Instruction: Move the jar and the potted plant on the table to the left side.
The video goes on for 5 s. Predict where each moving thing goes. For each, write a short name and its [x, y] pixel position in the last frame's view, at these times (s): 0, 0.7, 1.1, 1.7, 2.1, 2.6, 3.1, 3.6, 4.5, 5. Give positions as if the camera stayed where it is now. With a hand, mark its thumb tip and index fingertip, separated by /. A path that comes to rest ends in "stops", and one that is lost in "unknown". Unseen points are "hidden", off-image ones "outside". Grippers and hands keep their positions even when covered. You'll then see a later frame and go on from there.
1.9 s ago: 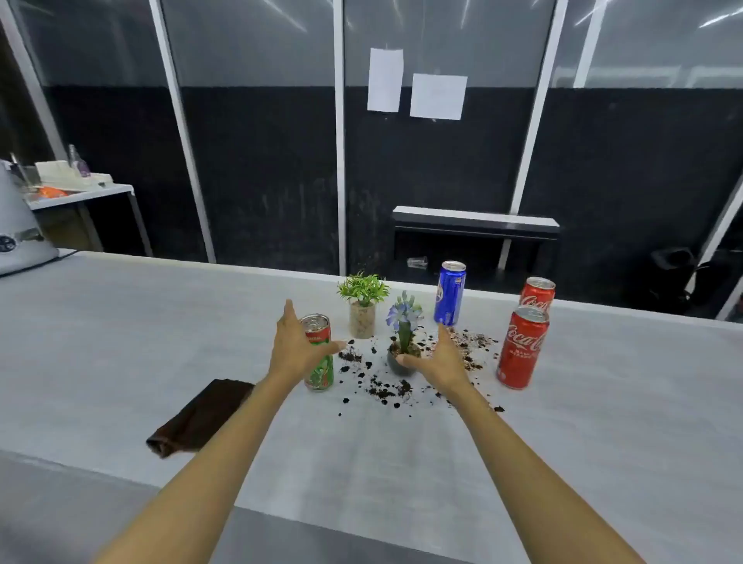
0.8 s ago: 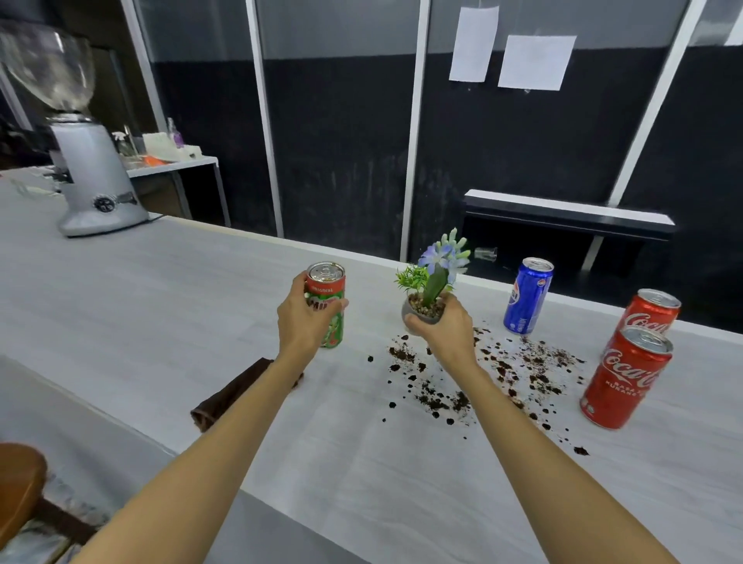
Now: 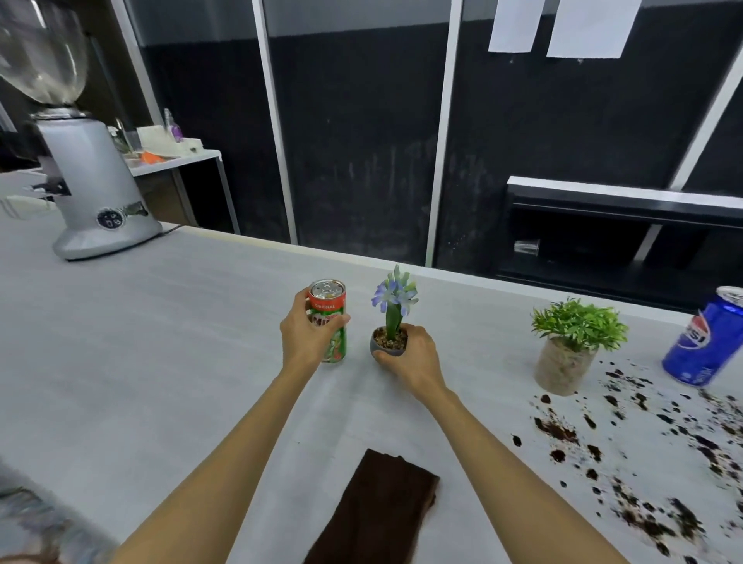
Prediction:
green leafy plant in jar: [571, 344] [571, 344] [571, 344] [559, 338] [546, 328] [397, 330] [290, 365] stops
blue Pepsi can: [708, 337] [708, 337] [708, 337] [707, 331] [687, 316] [483, 337] [369, 362] stops
left hand: [348, 315]/[315, 289] [462, 292]/[431, 252] [623, 382]/[542, 326] [594, 368]/[540, 341] [580, 355]/[527, 328] [431, 360]/[378, 334] [326, 393]/[284, 367] [331, 430]/[273, 399] outside outside
right hand: [373, 349]/[390, 334] [487, 374]/[494, 352] [667, 384]/[695, 378] [678, 341]/[720, 330] [662, 330]/[698, 312] [461, 357]/[487, 331] [344, 384]/[377, 351] [363, 398]/[404, 353] outside outside

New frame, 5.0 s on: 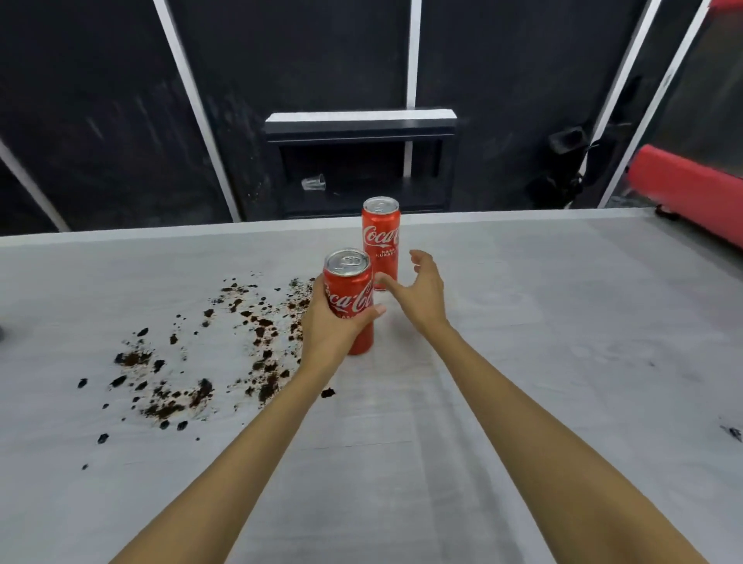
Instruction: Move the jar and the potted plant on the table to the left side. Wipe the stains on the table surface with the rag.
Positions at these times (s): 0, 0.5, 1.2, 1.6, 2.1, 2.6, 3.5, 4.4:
red Coca-Cola can: [349, 300] [338, 300] outside outside outside outside stops
red Coca-Cola can: [381, 242] [383, 242] [97, 296] outside outside outside stops
dark brown rag: outside outside outside outside outside outside [9, 421] [110, 345]
left hand: [388, 305]/[339, 270] [373, 299]/[326, 269] outside outside outside outside outside [9, 408]/[16, 368]
right hand: [375, 272]/[411, 250] [359, 256]/[387, 239] [55, 331]/[112, 280] outside outside outside outside [79, 357]/[75, 331]

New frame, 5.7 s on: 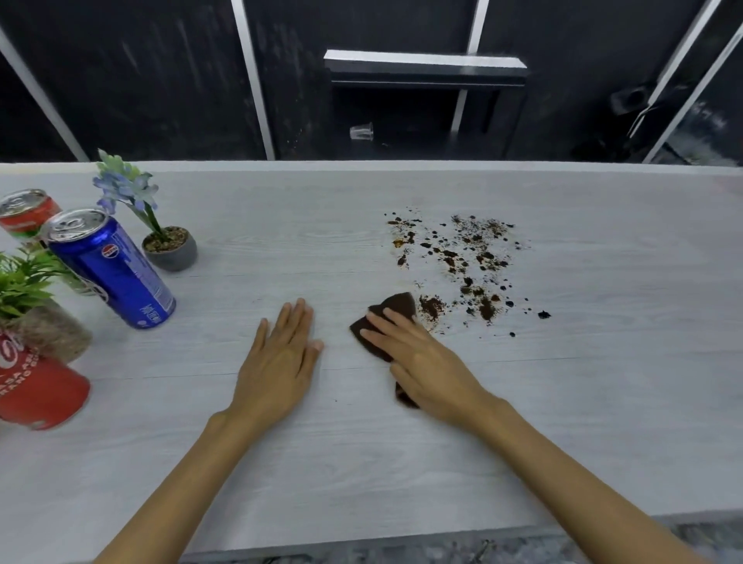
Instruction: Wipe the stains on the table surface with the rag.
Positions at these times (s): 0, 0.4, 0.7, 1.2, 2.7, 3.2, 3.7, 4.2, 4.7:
dark brown rag: [389, 337] [412, 300] [408, 321] [414, 294] [374, 216] [424, 231] [465, 265] [585, 306] [502, 285]
left hand: [315, 337]/[306, 297] [321, 332]/[309, 296] [326, 331]/[310, 294] [335, 320]/[315, 284] [335, 261]/[321, 233] [336, 263]/[322, 234] [350, 271]/[337, 243] [413, 284]/[400, 253] [417, 284]/[402, 253]
right hand: [389, 352]/[363, 318] [415, 308]/[390, 275] [390, 333]/[382, 301] [383, 305]/[387, 277] [358, 217]/[358, 200] [417, 222]/[413, 209] [469, 250]/[461, 230] [563, 294]/[580, 269] [495, 282]/[496, 257]

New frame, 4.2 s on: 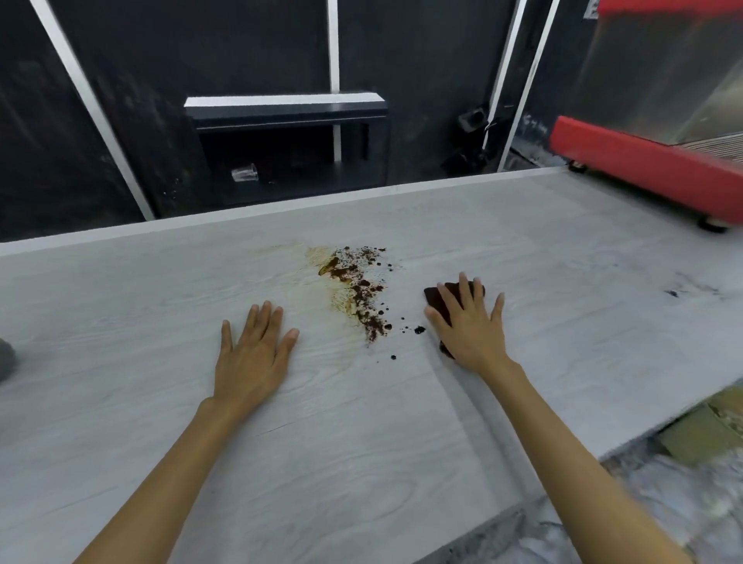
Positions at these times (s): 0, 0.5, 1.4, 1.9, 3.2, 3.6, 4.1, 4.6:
dark brown rag: [454, 312] [381, 309] [426, 270] [370, 248] [380, 304] [441, 297] [437, 298] [370, 301]
left hand: [291, 332]/[274, 302] [293, 332]/[276, 301] [296, 332]/[277, 298] [283, 318]/[263, 288] [280, 347]/[264, 311] stops
right hand: [431, 307]/[442, 280] [372, 310]/[369, 285] [389, 266]/[406, 251] [341, 253]/[351, 237] [385, 286]/[370, 270] [429, 291]/[423, 277] [434, 284]/[435, 265] [359, 293]/[365, 271]

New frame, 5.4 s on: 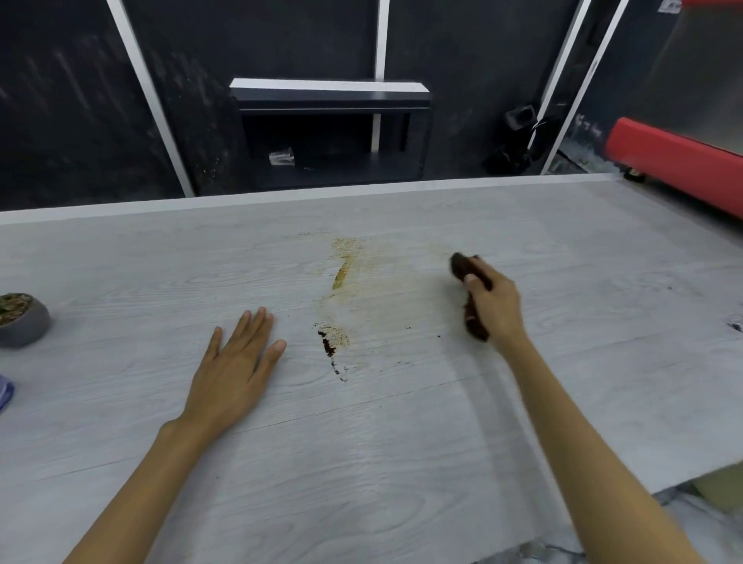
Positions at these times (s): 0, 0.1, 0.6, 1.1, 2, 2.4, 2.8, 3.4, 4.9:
dark brown rag: [471, 293] [509, 305] [358, 321] [414, 251] [325, 342] [313, 345] [316, 345] [311, 297] [382, 294]
left hand: [278, 345]/[269, 307] [280, 344]/[269, 307] [280, 343]/[269, 305] [255, 337]/[241, 302] [249, 362]/[243, 324] [239, 370]/[239, 330] [237, 369]/[238, 332] [237, 367]/[240, 331] [238, 375]/[229, 337]
right hand: [470, 275]/[470, 255] [508, 286]/[509, 268] [361, 313]/[353, 288] [412, 241]/[412, 227] [322, 335]/[314, 310] [282, 322]/[309, 291] [304, 380]/[318, 297] [299, 303]/[315, 280] [355, 299]/[356, 284]

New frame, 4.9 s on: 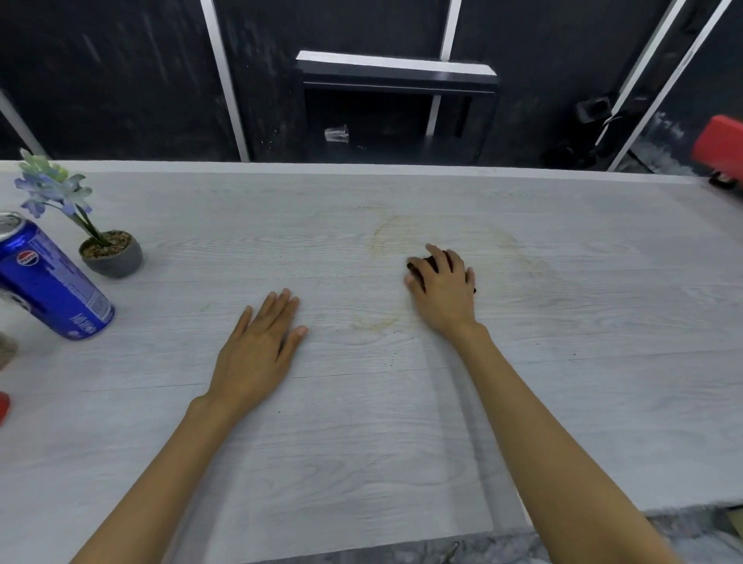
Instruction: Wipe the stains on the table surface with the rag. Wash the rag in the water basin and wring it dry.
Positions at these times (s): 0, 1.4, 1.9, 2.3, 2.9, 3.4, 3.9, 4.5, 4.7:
dark brown rag: [437, 272] outside hidden outside outside outside outside outside outside
left hand: [300, 327]/[293, 292] outside unknown
right hand: [411, 274]/[412, 260] outside outside outside outside outside outside outside outside

